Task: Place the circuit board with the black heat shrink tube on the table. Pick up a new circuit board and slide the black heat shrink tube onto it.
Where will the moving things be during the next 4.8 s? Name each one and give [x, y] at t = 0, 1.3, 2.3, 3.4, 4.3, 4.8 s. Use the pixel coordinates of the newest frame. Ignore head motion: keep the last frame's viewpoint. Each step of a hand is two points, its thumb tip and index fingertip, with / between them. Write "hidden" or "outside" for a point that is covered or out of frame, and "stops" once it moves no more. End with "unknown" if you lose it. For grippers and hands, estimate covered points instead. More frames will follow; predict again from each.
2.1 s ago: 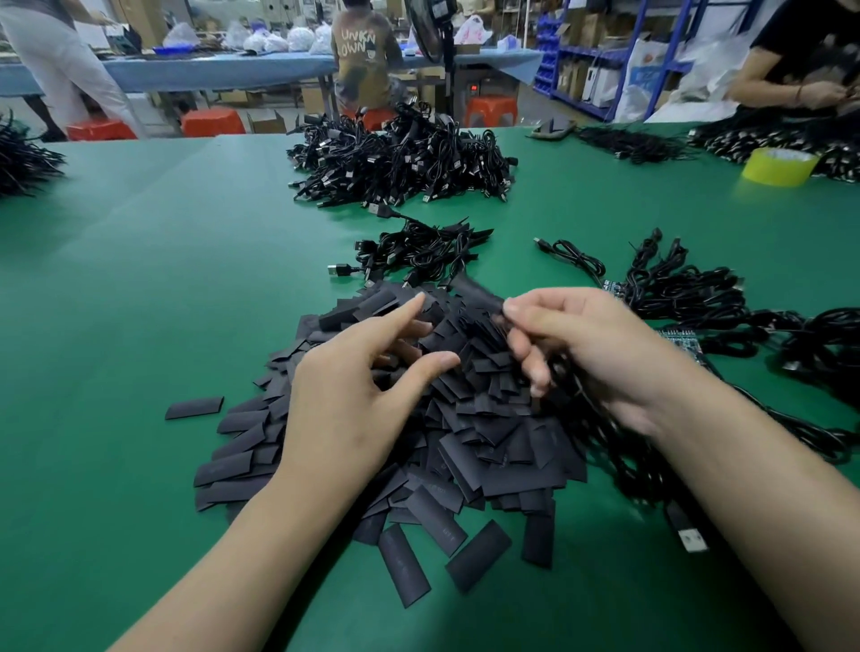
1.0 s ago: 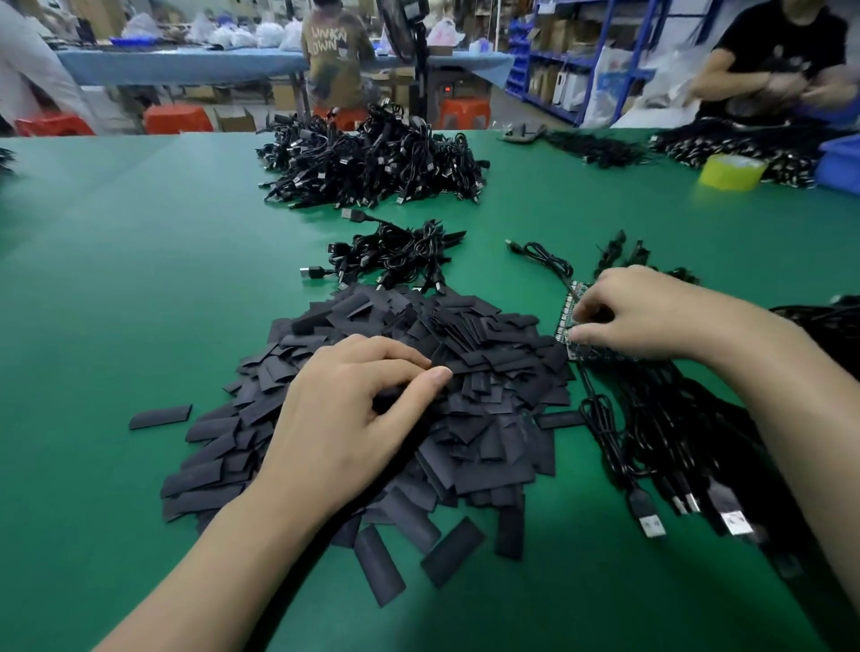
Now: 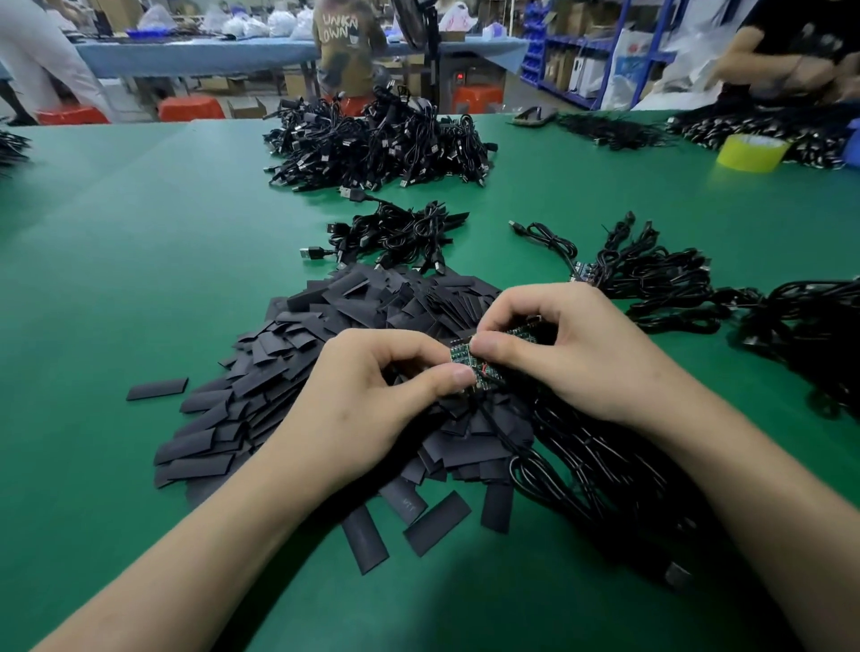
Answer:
circuit board strip with black cables: [489, 360] [485, 390] hidden [617, 340] stops
small circuit board with USB cable: hidden hidden [506, 279] [484, 319] [464, 352] [463, 373]
black heat shrink tube: hidden hidden hidden [428, 338] [434, 349] [446, 372]
left hand: [472, 372]/[466, 387] [460, 394]/[456, 411] [491, 433]/[471, 394] [427, 351]/[428, 325] [430, 358]/[430, 333] [443, 374]/[445, 350]
right hand: [467, 344]/[476, 349] [460, 359]/[463, 367] [500, 288]/[511, 331] [486, 307]/[491, 363] [468, 347]/[500, 390] [466, 360]/[470, 381]

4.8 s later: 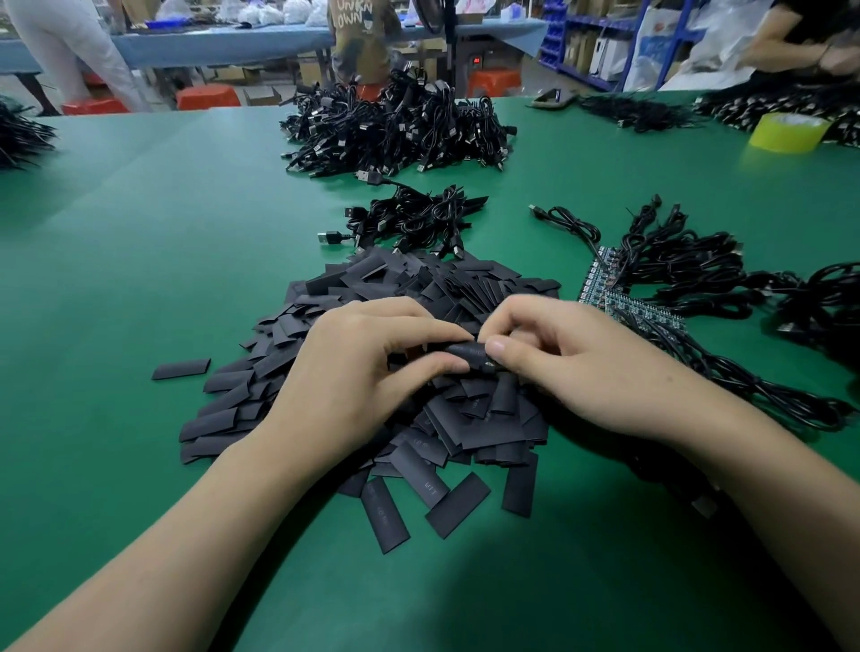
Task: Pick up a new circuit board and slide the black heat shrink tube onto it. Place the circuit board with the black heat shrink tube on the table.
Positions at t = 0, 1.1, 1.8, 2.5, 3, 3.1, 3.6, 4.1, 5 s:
circuit board strip with black cables: [648, 319] [648, 319] [648, 319] [648, 319] [648, 319] [648, 319] [648, 319] [632, 319] [521, 310]
small circuit board with USB cable: [484, 356] [479, 339] [472, 323] [464, 315] [502, 173] [492, 175] [443, 207] hidden hidden
black heat shrink tube: [466, 355] [448, 335] [449, 322] [456, 309] [490, 161] [479, 159] [466, 200] hidden hidden
left hand: [463, 356]/[465, 332] [456, 344]/[461, 330] [456, 329]/[456, 299] [448, 314]/[433, 285] [461, 319]/[450, 288] [459, 323]/[452, 289] [461, 324]/[456, 300] [463, 331]/[462, 315] [479, 350]/[482, 361]
right hand: [487, 343]/[491, 364] [496, 332]/[493, 337] [489, 330]/[490, 324] [492, 328]/[494, 330] [503, 186]/[507, 194] [483, 174]/[489, 182] [477, 168]/[470, 172] [600, 316]/[615, 305] [484, 335]/[495, 334]

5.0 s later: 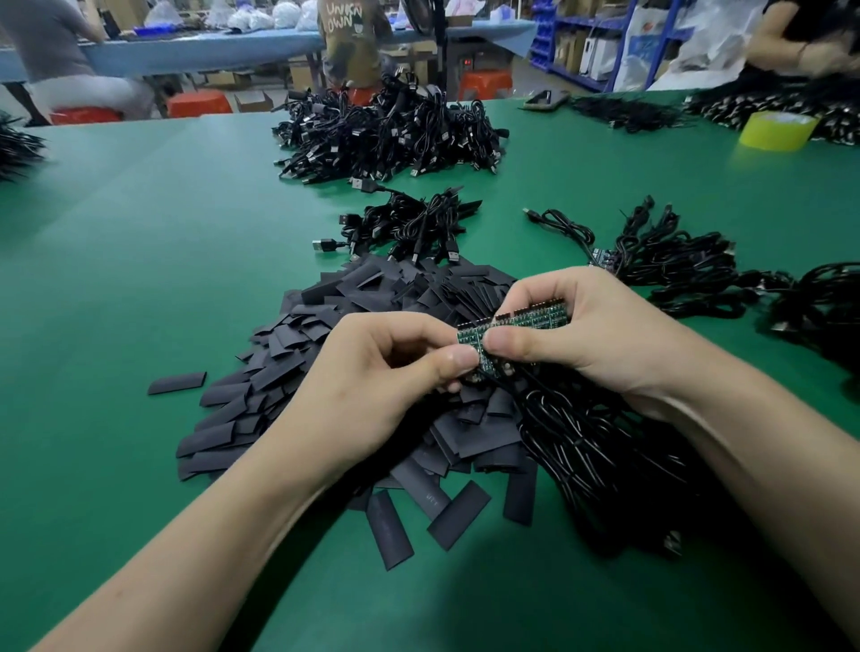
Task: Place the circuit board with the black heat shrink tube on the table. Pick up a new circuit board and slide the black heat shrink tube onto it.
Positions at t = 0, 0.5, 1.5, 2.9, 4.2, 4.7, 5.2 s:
circuit board strip with black cables: [517, 329] [520, 334] [658, 325] stops
small circuit board with USB cable: hidden hidden [469, 328] [491, 292] [492, 372] [479, 348] [474, 342]
black heat shrink tube: hidden hidden hidden [439, 331] [467, 372] [447, 346] [441, 338]
left hand: [477, 359]/[480, 369] [472, 362]/[474, 368] [488, 351]/[475, 353] [446, 345]/[447, 317] [474, 379]/[475, 353] [461, 355]/[461, 333] [455, 345]/[458, 327]
right hand: [481, 344]/[492, 342] [493, 345]/[501, 339] [479, 353]/[491, 382] [502, 288]/[520, 344] [487, 364]/[500, 373] [490, 342]/[496, 344] [495, 342]/[491, 338]

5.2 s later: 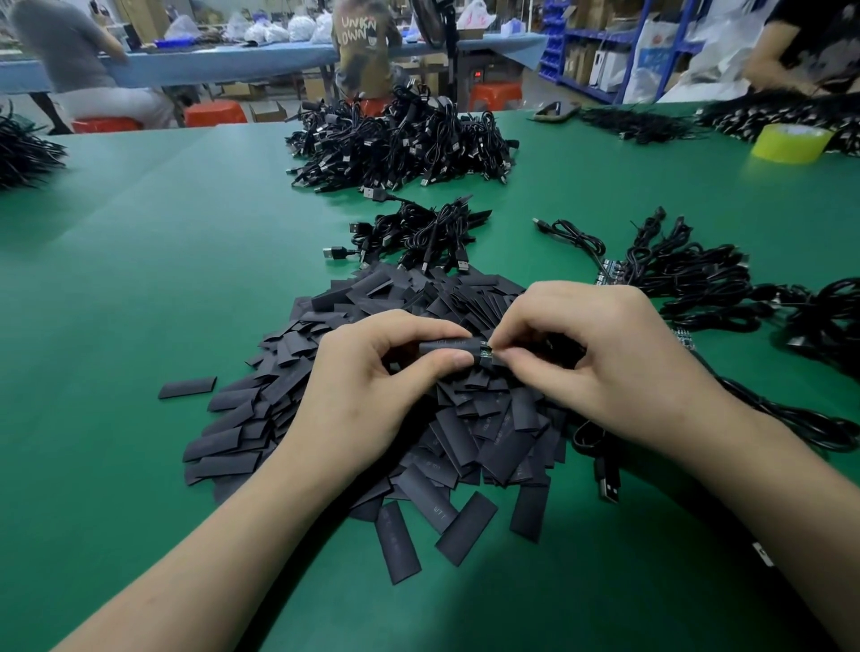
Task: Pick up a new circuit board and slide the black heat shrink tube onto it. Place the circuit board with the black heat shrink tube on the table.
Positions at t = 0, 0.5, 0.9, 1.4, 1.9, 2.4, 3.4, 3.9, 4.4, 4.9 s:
circuit board strip with black cables: [684, 339] [684, 339] [684, 339] [684, 339] [684, 339] [684, 339] [684, 339] [640, 334] [642, 337] [646, 338]
small circuit board with USB cable: [484, 352] [475, 332] [468, 341] [468, 315] [458, 321] [451, 324] [472, 220] stops
black heat shrink tube: [451, 348] [447, 333] [452, 340] [458, 312] [449, 316] [440, 316] [472, 239] [487, 204] stops
left hand: [464, 355]/[468, 337] [457, 341]/[462, 318] [463, 347]/[467, 320] [438, 322]/[434, 300] [468, 335]/[435, 294] [455, 334]/[426, 303] [469, 345]/[450, 314] [480, 353]/[465, 334] [484, 355]/[469, 339] [481, 361]/[472, 347]
right hand: [505, 352]/[501, 348] [495, 340]/[499, 325] [488, 353]/[490, 347] [498, 331]/[498, 331] [481, 342]/[484, 341] [478, 350]/[484, 345] [473, 181]/[479, 180] [612, 339]/[633, 304] [618, 341]/[607, 312] [617, 338]/[631, 320]

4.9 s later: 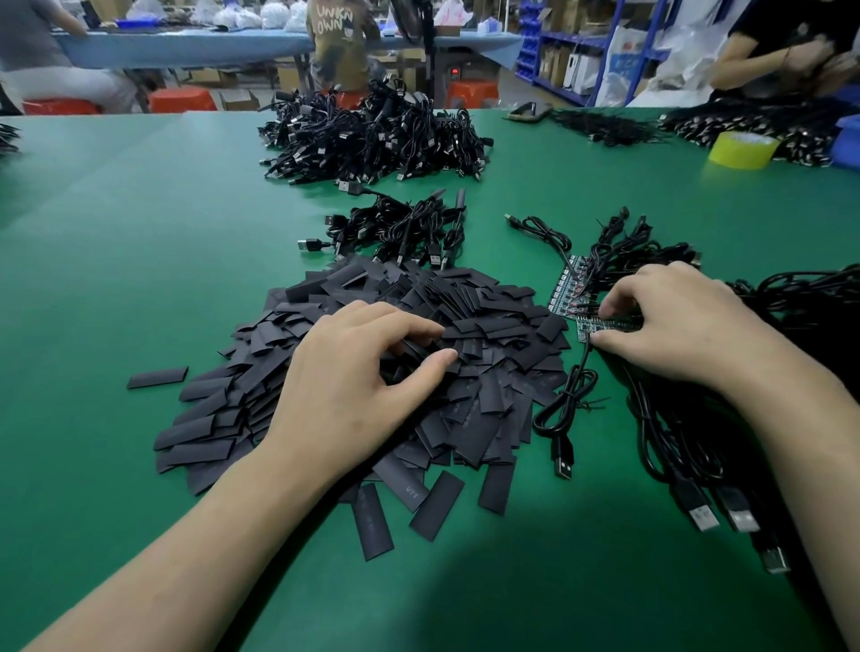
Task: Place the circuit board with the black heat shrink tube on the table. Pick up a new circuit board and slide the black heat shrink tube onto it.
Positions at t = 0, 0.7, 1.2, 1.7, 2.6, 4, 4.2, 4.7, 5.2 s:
circuit board strip with black cables: [605, 327] [609, 284] [493, 340] [489, 349] [613, 329] stops
small circuit board with USB cable: hidden hidden hidden hidden [454, 339] [469, 311] [479, 304] [490, 288] [461, 341]
black heat shrink tube: hidden hidden hidden hidden hidden [452, 342] [455, 347] [431, 330] [432, 336]
left hand: [452, 348]/[444, 335] [465, 351]/[465, 340] [476, 368]/[465, 380] [470, 378]/[462, 388] [479, 365]/[460, 368] [446, 353]/[425, 352] [448, 358]/[431, 343] [431, 343]/[423, 320] [429, 346]/[422, 324]
right hand: [581, 328]/[594, 312] [601, 305]/[582, 277] [472, 355]/[473, 350] [479, 365]/[466, 357] [579, 285]/[583, 272] [475, 322]/[467, 369] [467, 344]/[484, 365] [498, 289]/[518, 349] [471, 335]/[525, 381]

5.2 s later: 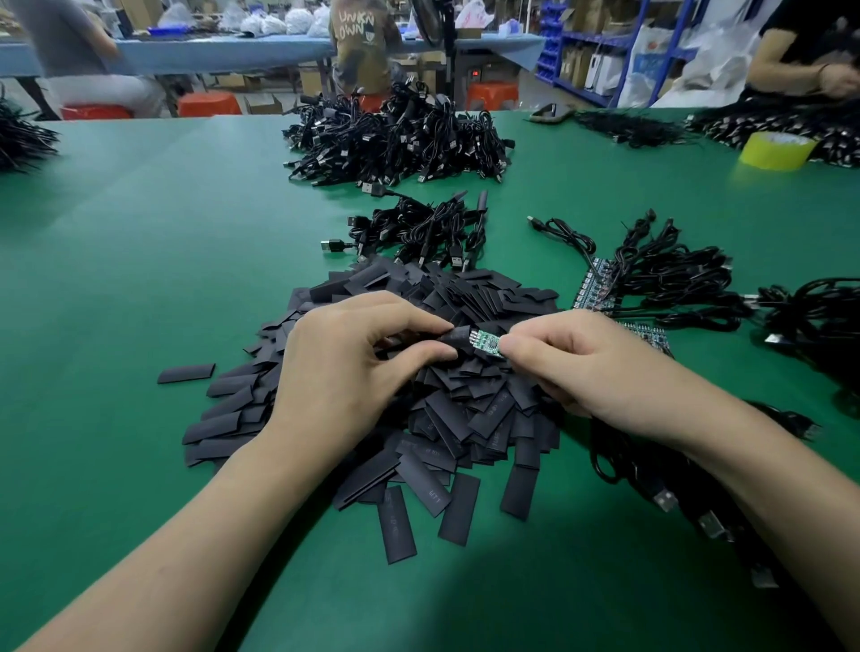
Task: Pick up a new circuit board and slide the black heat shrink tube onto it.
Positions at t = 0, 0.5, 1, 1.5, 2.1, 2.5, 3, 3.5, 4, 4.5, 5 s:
circuit board strip with black cables: [648, 337] [648, 337] [648, 337] [648, 337] [648, 337] [648, 337] [648, 337] [648, 337] [648, 337] [648, 337] [629, 333]
small circuit board with USB cable: [485, 343] [485, 349] [490, 361] [481, 347] [480, 345] [475, 335] [473, 313] [477, 313] [516, 227] [464, 209] hidden
black heat shrink tube: [456, 337] [458, 346] [471, 361] [456, 345] [453, 343] [458, 336] [462, 312] [467, 313] [508, 225] [479, 204] hidden
left hand: [453, 348]/[445, 326] [454, 358]/[452, 332] [469, 369]/[473, 339] [465, 349]/[469, 336] [460, 346]/[470, 336] [461, 341]/[468, 325] [441, 318]/[434, 292] [450, 328]/[445, 290] [463, 326]/[460, 284] [468, 338]/[470, 298] [475, 343]/[482, 311]
right hand: [495, 337]/[550, 385] [491, 347]/[541, 382] [488, 358]/[499, 385] [499, 349]/[501, 351] [499, 348]/[497, 344] [493, 344]/[494, 325] [507, 325]/[508, 321] [505, 323]/[512, 323] [528, 240]/[531, 249] [458, 147]/[468, 162] [611, 336]/[658, 340]

